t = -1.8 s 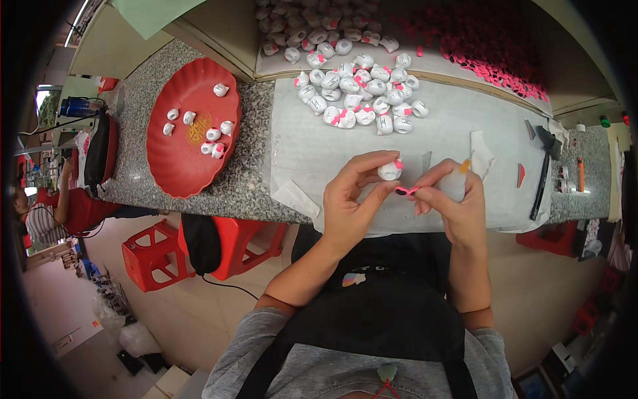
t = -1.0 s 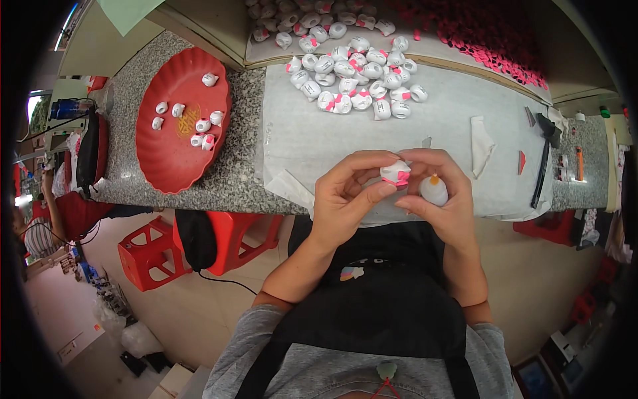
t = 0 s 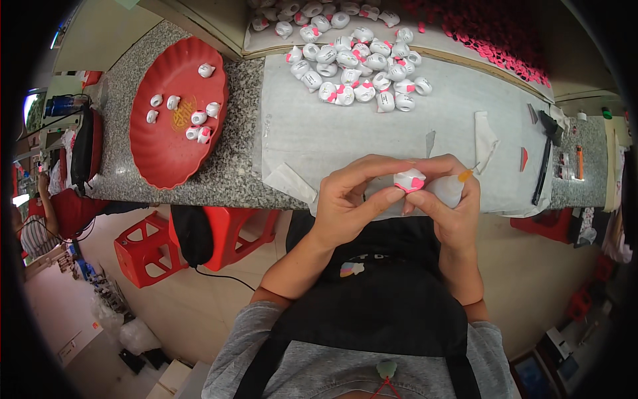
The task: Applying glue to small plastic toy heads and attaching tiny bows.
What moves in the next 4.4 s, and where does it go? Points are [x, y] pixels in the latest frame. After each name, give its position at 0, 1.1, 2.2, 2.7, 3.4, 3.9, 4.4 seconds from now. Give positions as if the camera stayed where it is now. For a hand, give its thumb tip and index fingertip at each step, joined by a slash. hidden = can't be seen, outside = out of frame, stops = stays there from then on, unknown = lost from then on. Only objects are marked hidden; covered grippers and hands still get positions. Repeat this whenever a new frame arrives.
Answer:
glue bottle with orange needle tip: [447, 190] [447, 191] [461, 178] [514, 200] [466, 240] [470, 240] hidden
white toy head with pink bow: [409, 181] [409, 192] [169, 91] stops
white toy head with pink bow: [328, 92] [328, 92] [332, 101] [402, 159] [402, 169] stops
left hand: [398, 196]/[408, 166] [400, 209]/[401, 185] [335, 114]/[333, 91] [400, 175]/[403, 143] [403, 189]/[395, 147] [402, 188]/[393, 147] [406, 192]/[400, 151]
right hand: [411, 193]/[413, 168] [409, 204]/[413, 177] [453, 190]/[455, 156] [507, 214]/[525, 189] [439, 258]/[486, 237] [444, 253]/[488, 237] unknown

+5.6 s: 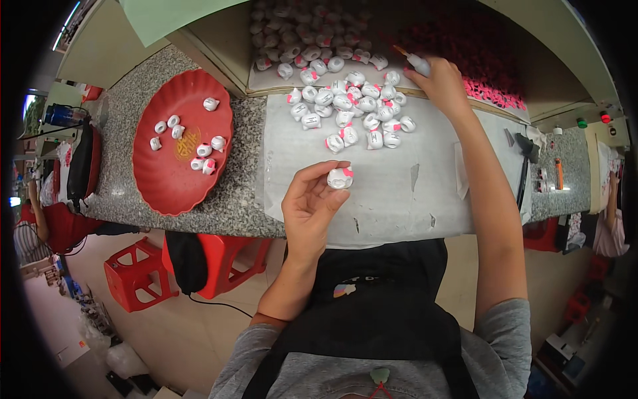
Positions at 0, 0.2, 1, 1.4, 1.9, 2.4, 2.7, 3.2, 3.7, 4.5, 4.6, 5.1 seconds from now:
glue bottle with orange needle tip: [419, 65] [423, 65] [451, 187] [433, 194] [421, 206] [427, 210] [426, 211] [423, 213] [431, 196] [479, 214] [474, 231] [443, 253]
white toy head with pink bow: [340, 178] [344, 176] [375, 181] [379, 188] [386, 200] [394, 212] [394, 209] [392, 217] [301, 181] [184, 137] stops
white toy head with pink bow: [335, 143] [335, 143] [335, 143] [335, 143] [335, 143] [335, 143] [335, 143] [335, 143] [335, 143] [380, 191] stops
tiny pink and black bow piece: hidden hidden [406, 196] [388, 197] [388, 210] [396, 219] [394, 217] hidden hidden hidden hidden hidden
left hand: [348, 194]/[333, 163] [349, 191]/[336, 160] [379, 198]/[370, 168] [382, 203]/[375, 174] [382, 216]/[382, 191] [386, 226]/[390, 204] [386, 222]/[389, 199] [388, 233]/[385, 210] [246, 160]/[224, 143] [380, 204]/[376, 175] [385, 211]/[381, 180] [383, 212]/[374, 176]
right hand: [412, 71]/[421, 63] [414, 71]/[423, 67] [421, 192]/[422, 188] [403, 198]/[404, 196] [390, 217]/[396, 186] [396, 224]/[396, 200] [396, 222]/[395, 196] [395, 229]/[393, 204] [407, 205]/[405, 169] [475, 229]/[488, 203] [461, 249]/[487, 215] [418, 270]/[460, 247]

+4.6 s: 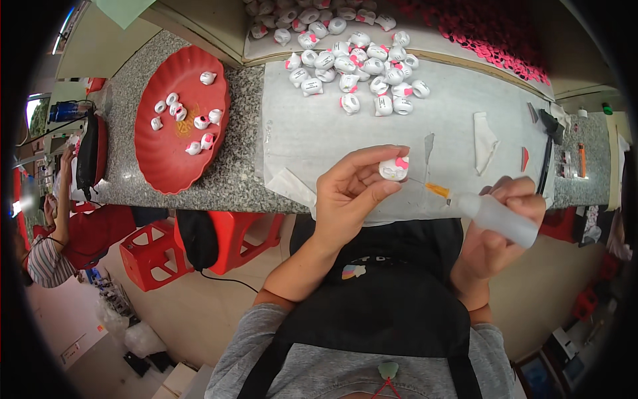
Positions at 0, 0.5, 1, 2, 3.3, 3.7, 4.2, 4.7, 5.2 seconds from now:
glue bottle with orange needle tip: [495, 217] [459, 242] [460, 240] [453, 243] [419, 7] [485, 143] [461, 189] [450, 186] [446, 195]
white toy head with pink bow: [394, 168] [389, 169] [389, 168] [395, 174] [345, 147] [385, 156] [401, 169] [403, 179] [411, 195]
tiny pink and black bow piece: hidden hidden hidden hidden hidden [445, 131] [413, 190] [401, 184] [413, 201]
left hand: [395, 187]/[391, 151] [393, 188]/[383, 146] [393, 188]/[383, 146] [398, 193]/[397, 158] [354, 165]/[338, 130] [387, 174]/[375, 136] [395, 185]/[391, 151] [399, 193]/[402, 164] [398, 203]/[404, 179]
right hand: [480, 238]/[511, 200] [429, 258]/[479, 236] [429, 255]/[478, 235] [426, 257]/[473, 238] [412, 8]/outside [456, 137]/[455, 133] [425, 192]/[431, 184] [412, 189]/[425, 173] [408, 206]/[412, 179]

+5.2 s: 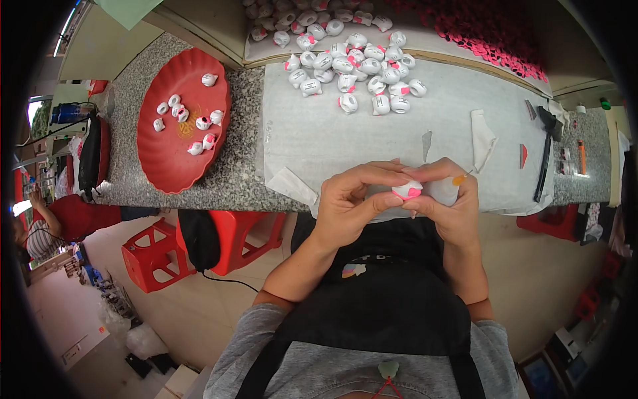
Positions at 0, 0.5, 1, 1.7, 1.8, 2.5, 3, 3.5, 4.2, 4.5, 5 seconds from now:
glue bottle with orange needle tip: [443, 191] [445, 188] [435, 189] [461, 176] [471, 175] [457, 240] [455, 239] [459, 236] [452, 238] [458, 230] [445, 26]
white toy head with pink bow: [407, 190] [408, 183] [402, 188] [166, 143] stops
white toy head with pink bow: [348, 103] [348, 103] [348, 103] [356, 117] [367, 136] [389, 166] [391, 166] [391, 166] [396, 171] [394, 165] [367, 154]
left hand: [396, 199]/[400, 176] [398, 195]/[403, 171] [382, 200]/[379, 182] [359, 129]/[357, 108] [371, 150]/[372, 128] [392, 187]/[381, 145] [395, 187]/[384, 146] [394, 186]/[385, 145] [398, 191]/[394, 157] [394, 184]/[393, 153] unknown
right hand: [405, 202]/[409, 175] [409, 195]/[411, 169] [404, 201]/[401, 173] [461, 187]/[459, 157] [469, 186]/[470, 155] [425, 258]/[474, 236] [427, 252]/[475, 235] [432, 249]/[478, 233] [422, 252]/[471, 235] [430, 242]/[477, 224] [434, 36]/[436, 29]

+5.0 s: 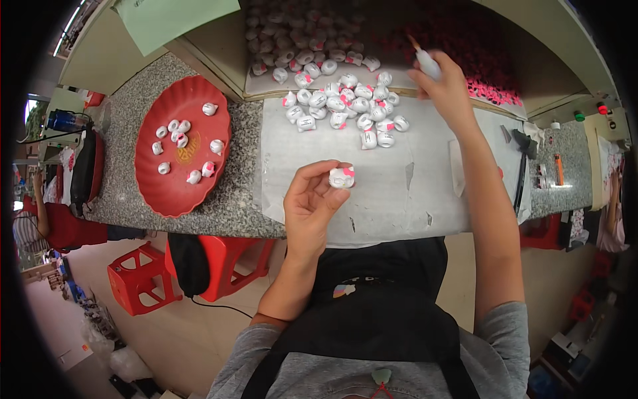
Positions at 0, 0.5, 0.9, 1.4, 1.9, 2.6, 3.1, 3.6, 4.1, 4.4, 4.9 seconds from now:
glue bottle with orange needle tip: [428, 64] [414, 33] [430, 162] [440, 201] [430, 204] [425, 211] [431, 217] [418, 202] [453, 203] [464, 197] [454, 230]
white toy head with pink bow: [359, 185] [337, 177] [387, 177] [387, 190] [388, 199] [393, 212] [400, 219] [188, 158] [176, 184] stops
white toy head with pink bow: [401, 124] [401, 124] [401, 124] [401, 124] [401, 124] [401, 124] [401, 124] [401, 124] [392, 138] [387, 148] [374, 187]
tiny pink and black bow piece: hidden hidden hidden [396, 207] [388, 207] [395, 220] hidden hidden hidden [175, 185] [175, 185]
right hand: [417, 74]/[420, 66] [400, 44]/[398, 31] [407, 173]/[408, 172] [411, 205]/[414, 201] [400, 210]/[408, 192] [393, 226]/[398, 201] [397, 230]/[400, 208] [392, 209]/[386, 180] [439, 210]/[442, 180] [462, 208]/[461, 178] [437, 251]/[475, 220]

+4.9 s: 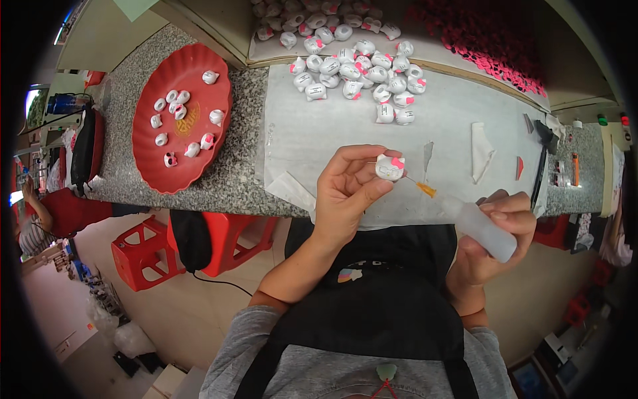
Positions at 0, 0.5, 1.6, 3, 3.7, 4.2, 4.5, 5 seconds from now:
glue bottle with orange needle tip: [477, 225] [456, 239] [456, 241] [447, 29] [457, 188] [444, 197] stops
white toy head with pink bow: [390, 167] [391, 174] [397, 178] [352, 154] [406, 180] [406, 192] [408, 203] [407, 192]
tiny pink and black bow piece: hidden hidden hidden hidden [407, 188] [403, 201] [410, 211] [407, 201]
left hand: [389, 185]/[380, 149] [391, 190]/[381, 155] [397, 198]/[390, 162] [358, 173]/[342, 140] [399, 195]/[400, 172] [397, 205]/[395, 177] [397, 212]/[401, 188] [396, 205]/[400, 177]
right hand: [456, 247]/[499, 215] [424, 256]/[472, 235] [426, 253]/[473, 235] [444, 38]/[446, 29] [420, 193]/[426, 187] [406, 211]/[411, 170] [408, 213]/[412, 189] [409, 205]/[410, 179]

